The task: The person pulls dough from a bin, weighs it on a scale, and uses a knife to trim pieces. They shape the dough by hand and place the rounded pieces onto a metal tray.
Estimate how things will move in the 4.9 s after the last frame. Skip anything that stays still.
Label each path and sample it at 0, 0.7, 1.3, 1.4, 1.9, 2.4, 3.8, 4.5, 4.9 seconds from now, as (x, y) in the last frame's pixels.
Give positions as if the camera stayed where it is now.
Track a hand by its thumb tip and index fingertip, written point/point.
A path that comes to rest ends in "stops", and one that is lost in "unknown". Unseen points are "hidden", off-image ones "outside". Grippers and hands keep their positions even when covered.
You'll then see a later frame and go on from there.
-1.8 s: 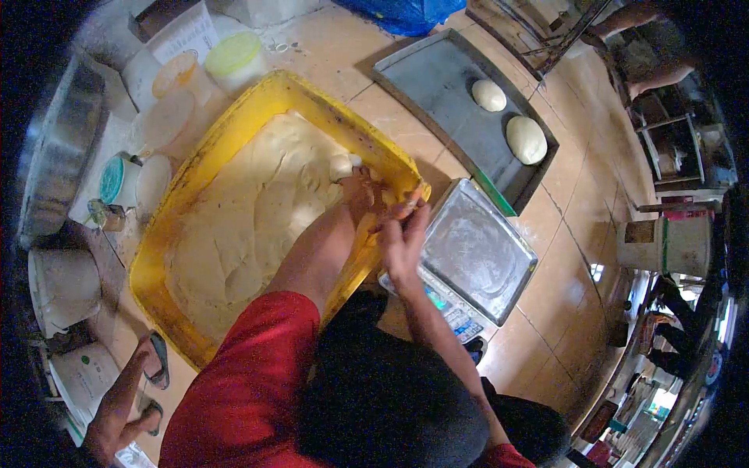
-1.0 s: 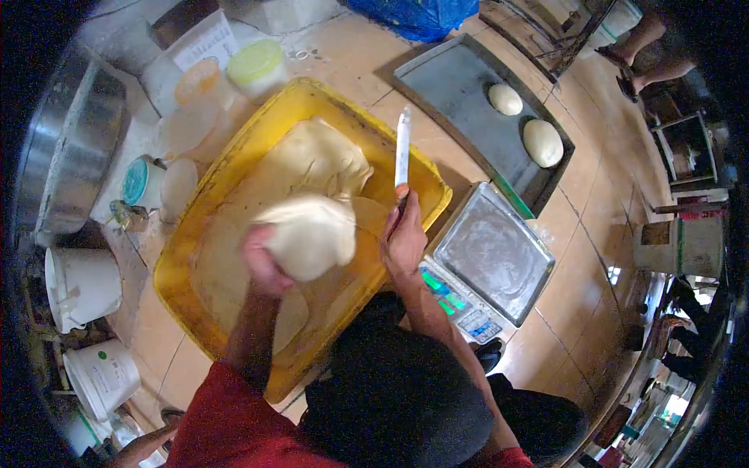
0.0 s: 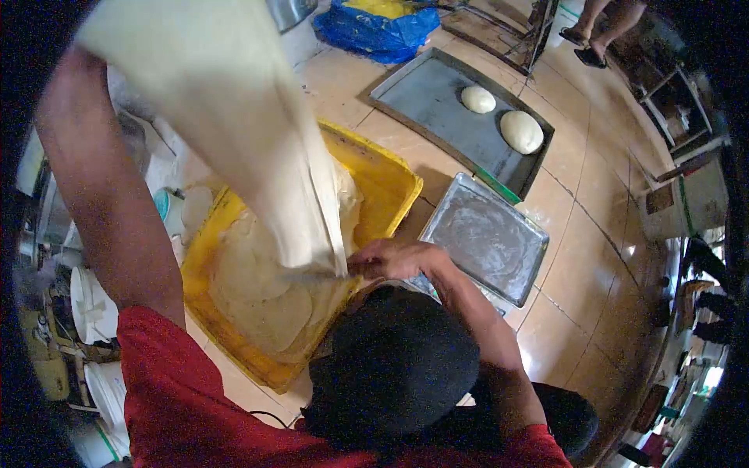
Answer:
knife with orange handle: (324, 275) (569, 224) (544, 227) (538, 226) (526, 229) (494, 219) (520, 280) stops
large dough portion: (217, 105) (582, 192) (497, 236) (497, 236) (497, 236) (497, 236) (498, 242) (552, 242) (625, 228)
right hand: (373, 274)/(359, 270) (568, 266)/(572, 245) (548, 262)/(552, 244) (541, 261)/(544, 246) (532, 262)/(535, 252) (507, 243)/(505, 233) (490, 287)/(491, 280) (478, 257)/(485, 238) (552, 229)/(516, 208)

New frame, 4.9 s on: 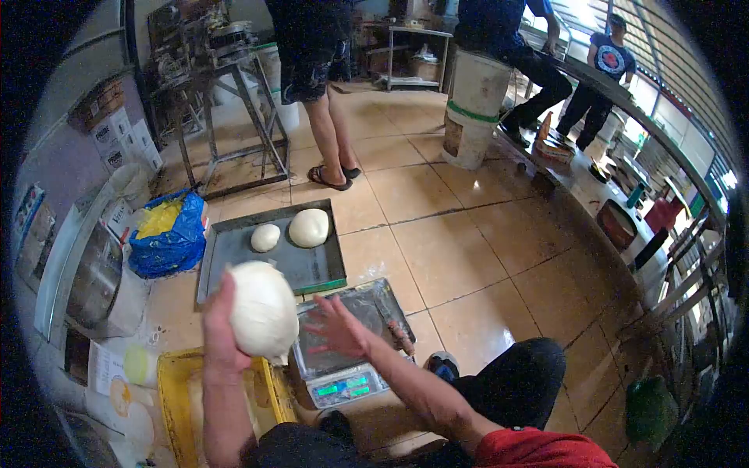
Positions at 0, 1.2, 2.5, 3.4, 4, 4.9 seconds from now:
large dough portion: (261, 309) hidden (296, 280) (309, 312) (296, 357) (329, 322)
right hand: (331, 300)/(311, 307) (267, 425)/(271, 414) (228, 346)/(234, 267) (323, 288)/(300, 288) (283, 317)/(282, 324) (347, 348)/(365, 318)

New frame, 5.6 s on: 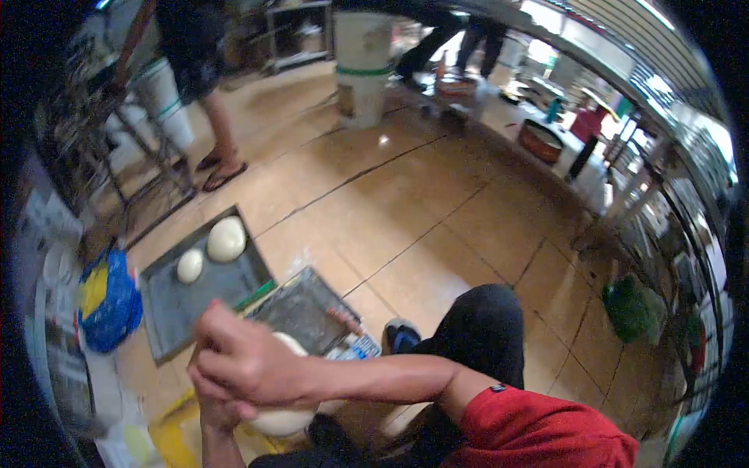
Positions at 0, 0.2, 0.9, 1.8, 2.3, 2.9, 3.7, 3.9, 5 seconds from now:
knife with orange handle: (337, 314) (337, 314) (337, 314) (337, 314) (337, 314) (337, 314) (337, 314) (329, 315) (285, 320)
large dough portion: (281, 404) (263, 391) (273, 343) (270, 345) (270, 345) (275, 346) (287, 352) (266, 326) (241, 279)
left hand: (248, 371)/(239, 342) (253, 347)/(243, 337) (201, 392)/(191, 379) (166, 409)/(159, 398) (193, 354)/(193, 347) (239, 355)/(244, 360) (246, 360)/(258, 355) (242, 366)/(256, 361) (223, 422)/(214, 422)
right hand: (210, 377)/(216, 359) (201, 281)/(215, 270) (245, 350)/(239, 328) (241, 425)/(245, 418) (243, 339)/(236, 319) (259, 345)/(254, 324) (277, 351)/(280, 345) (244, 308)/(242, 310) (292, 330)/(288, 316)

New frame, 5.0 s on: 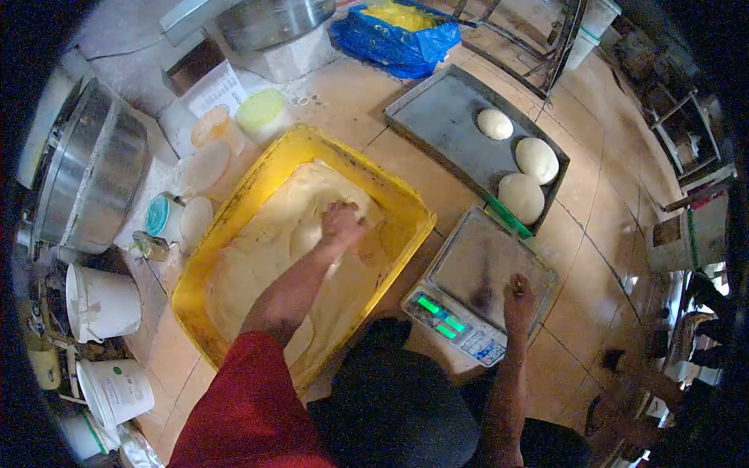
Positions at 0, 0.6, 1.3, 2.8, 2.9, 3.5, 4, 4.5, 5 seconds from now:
knife with orange handle: (518, 278) (401, 187) (395, 190) (374, 197) (371, 195) (342, 200) (303, 240) (323, 272) (427, 277)
large dough portion: hidden hidden hidden (321, 199) (316, 200) (316, 275) (255, 284) (190, 243) (254, 48)
left hand: (363, 222)/(355, 209) (385, 220)/(380, 207) (283, 180)/(271, 172) (324, 179)/(314, 174) (319, 174)/(315, 178) (292, 280)/(311, 265) (196, 313)/(206, 289) (90, 257)/(111, 203) unknown
right hand: (509, 287)/(519, 278) (387, 227)/(404, 208) (385, 231)/(401, 212) (370, 240)/(382, 220) (370, 238)/(381, 218) (365, 237)/(364, 213) (334, 246)/(320, 239) (336, 279)/(323, 274) (457, 308)/(448, 294)

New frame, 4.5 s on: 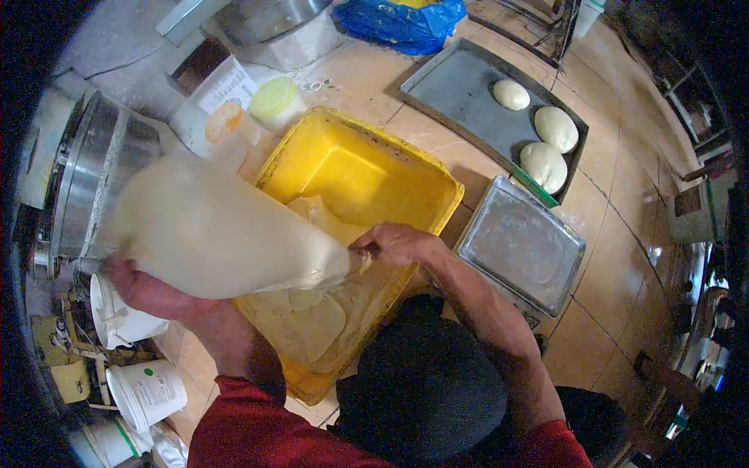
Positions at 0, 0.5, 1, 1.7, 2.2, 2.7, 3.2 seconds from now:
knife with orange handle: (355, 250) (459, 248) (628, 251) (609, 249) (562, 249) (538, 245) (514, 260)
large dough portion: (217, 232) (276, 19) (603, 219) (557, 261) stops
small strip of dough: hidden hidden hidden hidden hidden (515, 228) (534, 223)
right hand: (368, 257)/(355, 253) (491, 278)/(481, 265) (615, 291)/(623, 268) (597, 284)/(602, 268) (566, 286)/(569, 266) (547, 268)/(542, 256) (521, 278)/(521, 262)

